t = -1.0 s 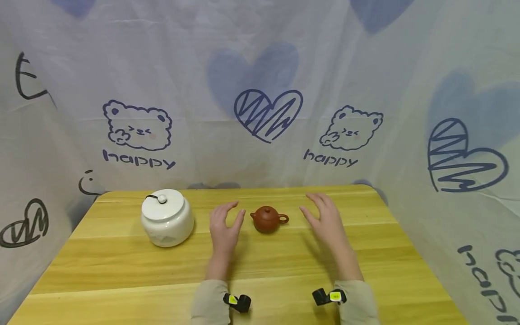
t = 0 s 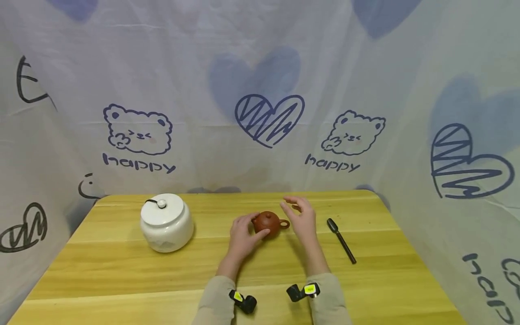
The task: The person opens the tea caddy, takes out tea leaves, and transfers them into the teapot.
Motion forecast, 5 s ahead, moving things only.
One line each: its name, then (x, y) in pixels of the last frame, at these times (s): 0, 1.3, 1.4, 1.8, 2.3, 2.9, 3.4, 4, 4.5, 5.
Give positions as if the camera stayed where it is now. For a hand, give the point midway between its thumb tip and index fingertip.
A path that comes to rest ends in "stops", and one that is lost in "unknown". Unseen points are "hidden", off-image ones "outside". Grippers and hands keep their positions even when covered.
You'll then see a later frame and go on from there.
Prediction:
small red clay teapot lid: (266, 218) (265, 219) (265, 219) (266, 218) (273, 213) (293, 205) (301, 207) (304, 216) (302, 221) (302, 222)
right hand: (280, 199) (266, 213) (265, 212) (266, 211) (273, 207) (291, 200) (299, 202) (302, 209) (299, 213) (299, 215)

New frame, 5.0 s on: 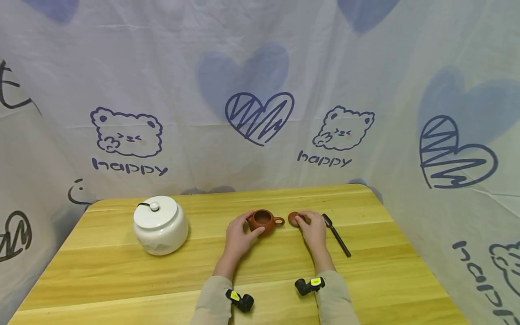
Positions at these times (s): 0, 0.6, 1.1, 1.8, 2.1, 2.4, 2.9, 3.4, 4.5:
left hand: (258, 216) (257, 216) (252, 206) (214, 199) (188, 201) (167, 201) (151, 202) (158, 206) (164, 209)
right hand: (293, 212) (295, 209) (298, 199) (285, 189) (266, 193) (245, 202) (207, 218) (183, 221) (172, 217)

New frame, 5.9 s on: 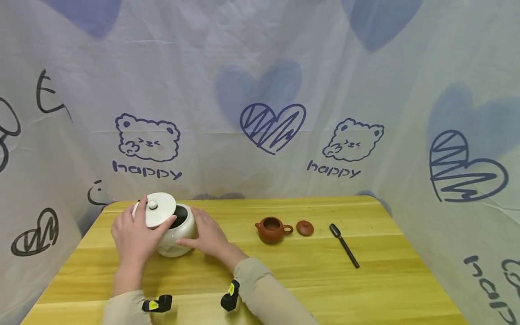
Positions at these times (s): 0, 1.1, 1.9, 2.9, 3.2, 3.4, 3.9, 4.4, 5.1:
white tea caddy lid with tassel: (154, 209) (113, 224) (118, 237) (124, 243) stops
left hand: (164, 206) (122, 218) (126, 231) (134, 237) (134, 237) (135, 237) (134, 232) (133, 222) (133, 210)

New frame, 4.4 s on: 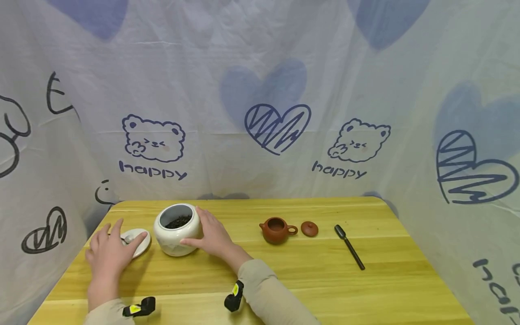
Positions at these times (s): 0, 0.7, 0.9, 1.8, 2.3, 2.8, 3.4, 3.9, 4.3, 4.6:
left hand: (139, 221) (139, 210) (146, 211) (168, 221) stops
right hand: (191, 219) (191, 219) (191, 219) (192, 219) (192, 219) (196, 219) (219, 218) (257, 221) (296, 219) (326, 220)

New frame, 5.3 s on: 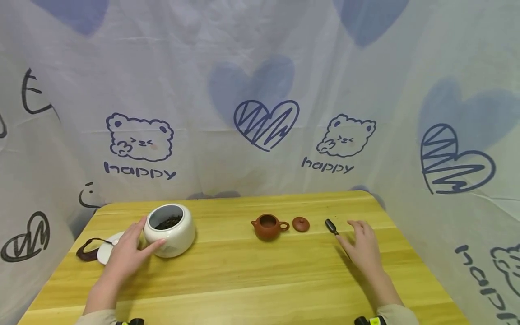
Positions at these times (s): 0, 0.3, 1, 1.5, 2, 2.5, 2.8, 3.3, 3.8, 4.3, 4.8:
black tea scoop: (339, 239) (339, 239) (339, 240) (342, 237) (341, 235) (343, 233) (344, 227) (345, 223) (341, 218) (326, 217) (311, 212)
right hand: (337, 225) (338, 235) (341, 248) (345, 244) (346, 241) (346, 237) (346, 232) (348, 227) (344, 222) (332, 218) (318, 213)

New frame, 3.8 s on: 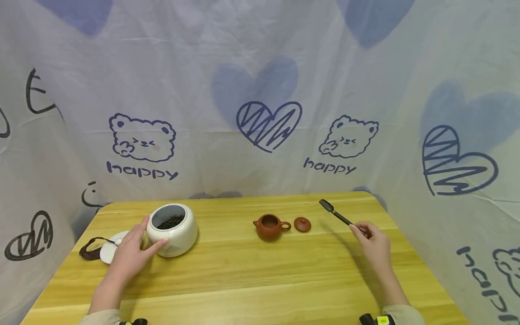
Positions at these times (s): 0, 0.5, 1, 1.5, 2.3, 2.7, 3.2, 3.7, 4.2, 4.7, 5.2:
black tea scoop: (343, 218) (328, 218) (312, 213) (289, 212) (246, 213) (227, 209) (205, 208) (188, 211) (179, 216) stops
right hand: (345, 223) (334, 219) (319, 214) (297, 212) (254, 213) (236, 208) (212, 205) (194, 209) (186, 210) stops

